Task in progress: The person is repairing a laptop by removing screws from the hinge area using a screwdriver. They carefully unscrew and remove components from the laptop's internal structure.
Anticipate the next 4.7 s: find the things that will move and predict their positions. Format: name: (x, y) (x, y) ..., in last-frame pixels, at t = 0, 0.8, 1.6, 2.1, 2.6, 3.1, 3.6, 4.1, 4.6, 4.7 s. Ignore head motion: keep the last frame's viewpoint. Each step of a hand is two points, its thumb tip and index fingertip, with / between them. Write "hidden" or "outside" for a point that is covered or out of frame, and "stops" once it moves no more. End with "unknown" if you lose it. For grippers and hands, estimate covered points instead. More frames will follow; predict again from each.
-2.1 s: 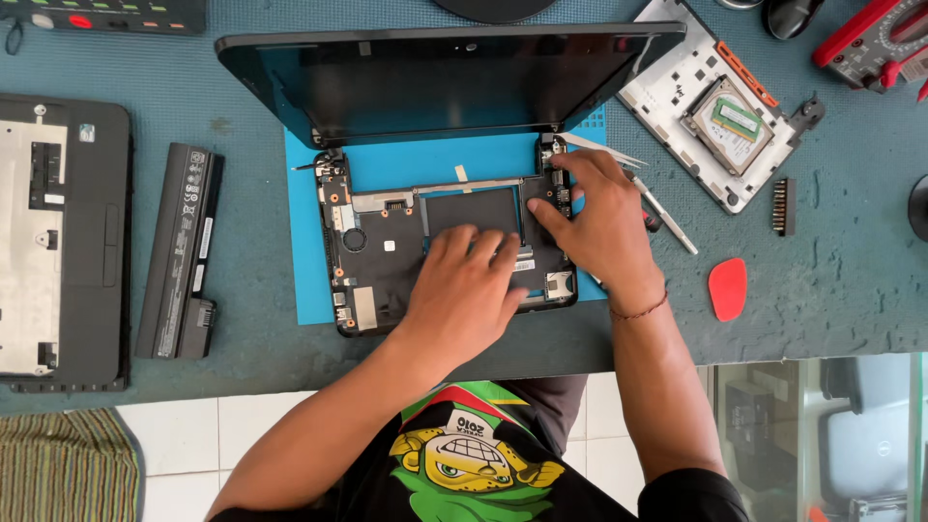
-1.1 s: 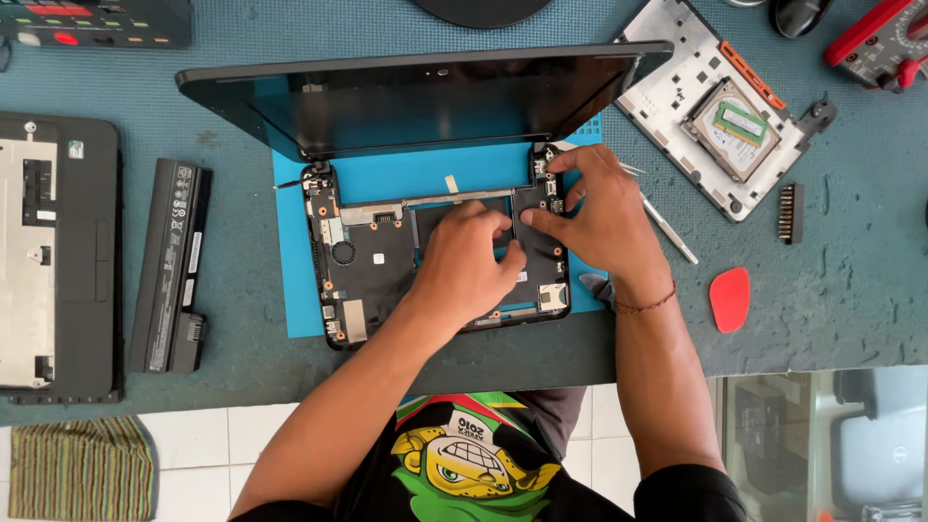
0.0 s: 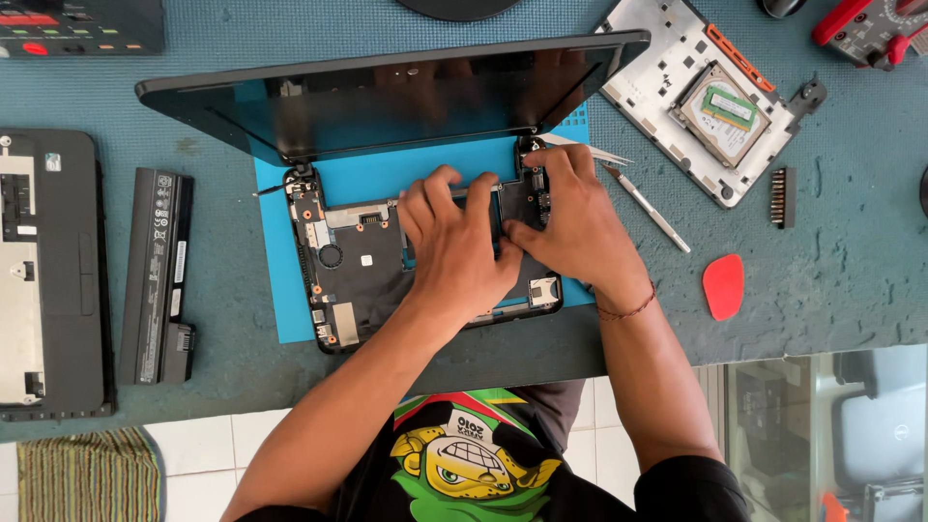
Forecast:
left hand: (499, 241)/(493, 184) (501, 247)/(495, 188) (500, 244)/(495, 186) (499, 247)/(495, 186) (500, 249)/(495, 187) (502, 240)/(508, 196) (527, 239)/(521, 198) stops
right hand: (513, 228)/(528, 163) (515, 227)/(528, 164) (536, 184)/(534, 162) (538, 180)/(535, 165) (570, 183)/(551, 158) (594, 200)/(583, 182) (559, 211)/(552, 209) (560, 209)/(552, 207) (553, 174)/(544, 166) (555, 174)/(547, 164)

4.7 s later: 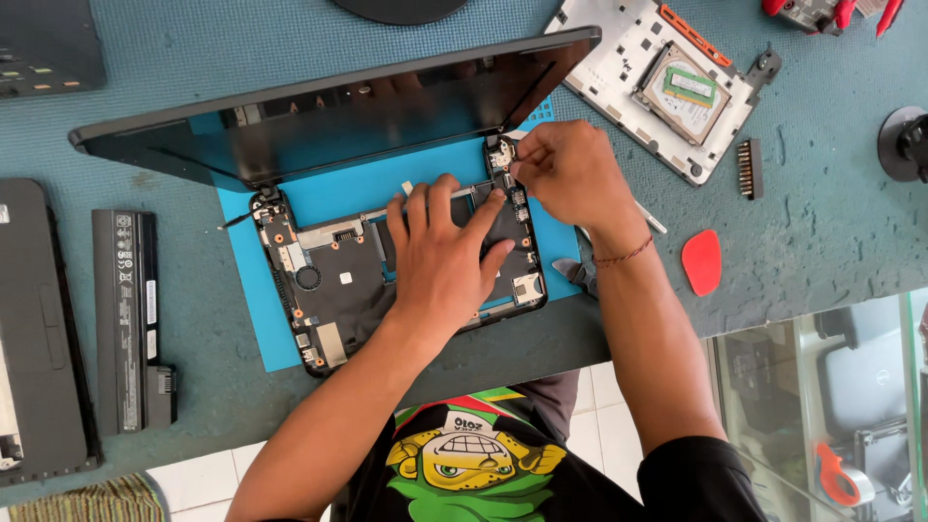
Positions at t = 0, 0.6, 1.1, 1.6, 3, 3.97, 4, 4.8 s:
black laptop motherboard: (409, 274) (408, 287) (407, 287) (407, 287) (436, 282) (484, 271) (484, 270) (476, 272)
left hand: (509, 242)/(497, 200) (510, 264)/(501, 219) (506, 267)/(484, 202) (499, 264)/(482, 212) (478, 226)/(488, 215) (539, 296)/(512, 219) (538, 295)/(511, 220) (535, 288)/(504, 235)
right hand: (526, 169)/(517, 160) (524, 206)/(508, 178) (518, 193)/(512, 182) (513, 190)/(512, 182) (563, 194)/(540, 188) (583, 180)/(566, 172) (581, 184)/(564, 175) (570, 204)/(538, 194)

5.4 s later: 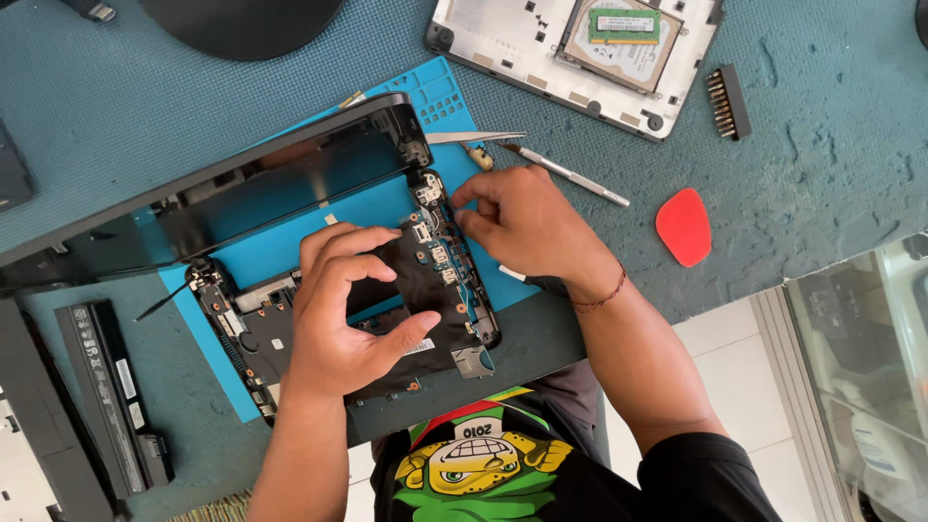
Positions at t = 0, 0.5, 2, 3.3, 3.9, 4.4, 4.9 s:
left hand: (436, 315)/(389, 278) (469, 371)/(430, 248) (454, 357)/(399, 302) (455, 365)/(393, 306) (459, 357)/(396, 305) (459, 358)/(404, 301) (431, 341)/(376, 243)
right hand: (464, 216)/(457, 214) (448, 238)/(443, 240) (466, 215)/(464, 222) (449, 230)/(431, 232) (461, 238)/(441, 236) (478, 209)/(445, 206) (455, 241)/(455, 244)

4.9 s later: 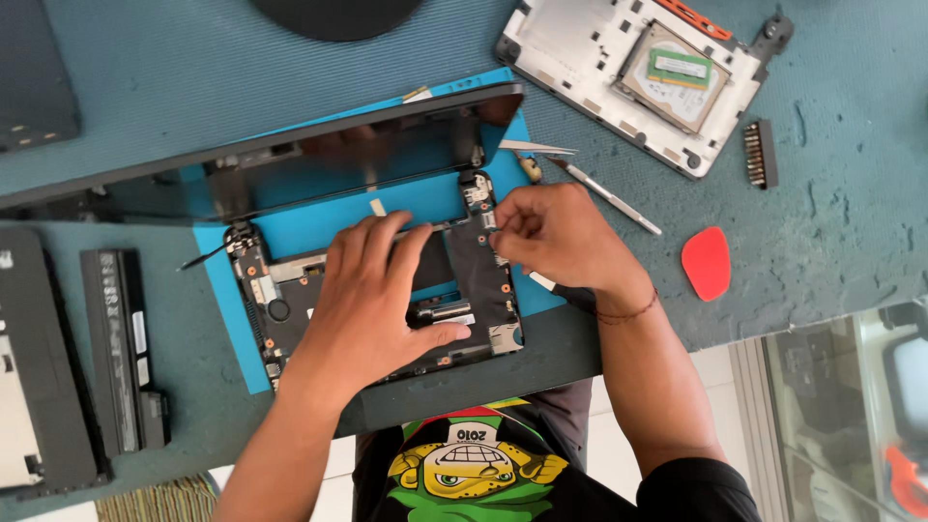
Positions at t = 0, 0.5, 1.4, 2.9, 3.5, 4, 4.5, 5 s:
left hand: (465, 334)/(429, 231) (474, 359)/(452, 242) (469, 347)/(451, 245) (471, 346)/(469, 258) (467, 322)/(459, 263) (459, 315)/(458, 262) (465, 322)/(459, 259) (464, 325)/(459, 264)
right hand: (502, 241)/(502, 243) (503, 240)/(499, 221) (494, 229)/(495, 202) (494, 224)/(500, 223) (484, 226)/(498, 213) (482, 237)/(496, 211) (484, 235)/(478, 210) (493, 291)/(477, 269)

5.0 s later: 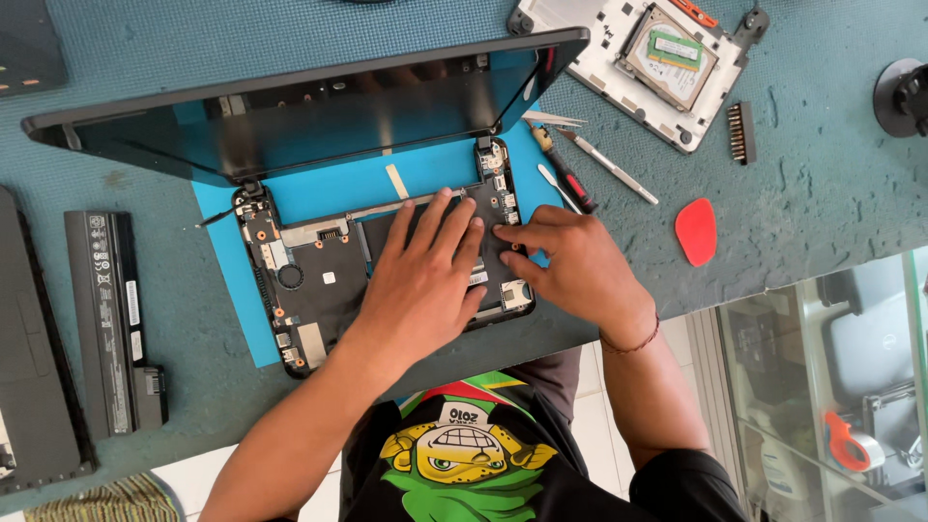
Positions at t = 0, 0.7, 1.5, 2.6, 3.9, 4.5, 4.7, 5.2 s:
left hand: (481, 288)/(477, 227) (462, 267)/(463, 237) (458, 249)/(463, 222) (496, 270)/(484, 226) (500, 274)/(491, 219) (501, 277)/(492, 218) (502, 278)/(493, 219) (516, 270)/(522, 232)
right hand: (511, 253)/(496, 232) (502, 266)/(483, 255) (507, 259)/(491, 246) (532, 166)/(526, 148) (536, 168)/(528, 163) (552, 176)/(542, 169) (559, 212)/(555, 211) (575, 191)/(595, 170)

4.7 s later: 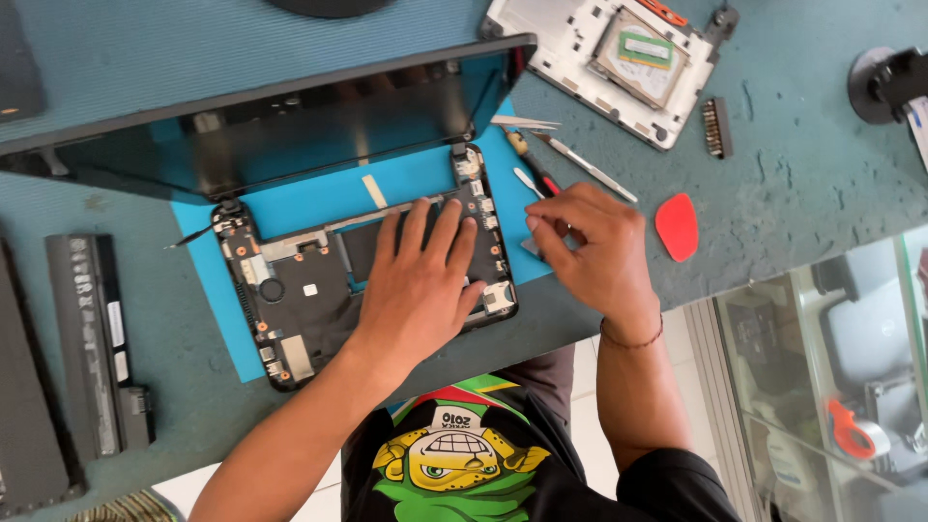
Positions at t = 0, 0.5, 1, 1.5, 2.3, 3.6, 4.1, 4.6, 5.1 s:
black and red screwdriver: (539, 171) (539, 171) (554, 235) (529, 243) (518, 246) (503, 250) (498, 250) stops
left hand: (482, 284)/(468, 226) (494, 276)/(498, 238) (488, 242)/(477, 187) (478, 241)/(486, 233) (472, 233)/(474, 224) (469, 253)/(459, 243) (460, 251)/(453, 246) (451, 246)/(452, 248) (454, 247)/(452, 249)
right hand: (531, 217)/(526, 215) (549, 194)/(568, 172) (552, 243)/(570, 233) (519, 248)/(529, 236) (508, 245)/(512, 231) (487, 253)/(497, 249) (488, 251)/(496, 249) (486, 246)/(494, 244) (491, 243)/(498, 232)

